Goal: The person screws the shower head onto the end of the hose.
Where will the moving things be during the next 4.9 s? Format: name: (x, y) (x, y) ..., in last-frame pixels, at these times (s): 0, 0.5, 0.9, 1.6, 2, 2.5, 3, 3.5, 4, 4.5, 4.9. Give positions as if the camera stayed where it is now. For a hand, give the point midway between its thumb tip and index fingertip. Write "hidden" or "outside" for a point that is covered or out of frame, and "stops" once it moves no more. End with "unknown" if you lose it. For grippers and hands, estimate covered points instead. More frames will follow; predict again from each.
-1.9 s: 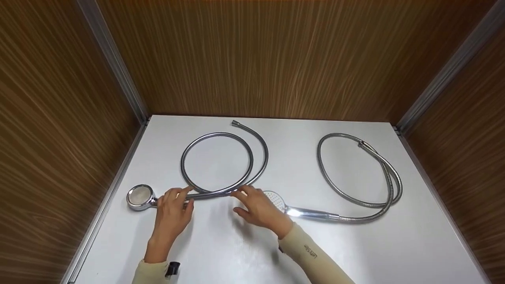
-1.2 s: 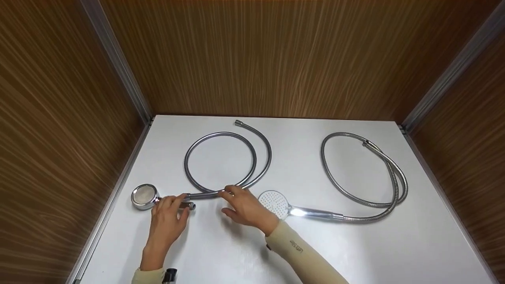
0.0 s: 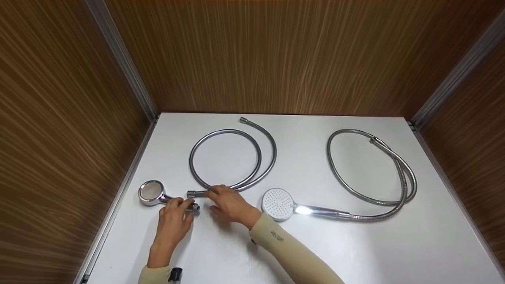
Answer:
small round chrome shower head: (159, 196) (159, 196) (159, 196) (158, 196) (158, 195) (148, 210) (144, 211) (141, 212) (140, 216) stops
left hand: (197, 205) (197, 206) (196, 204) (195, 203) (192, 199) (192, 196) (196, 195) (195, 195) (193, 196) (193, 199) (193, 202)
right hand: (211, 198) (206, 198) (206, 197) (210, 198) (212, 196) (210, 195) (206, 195) (205, 194) (206, 194) (201, 196) (201, 196)

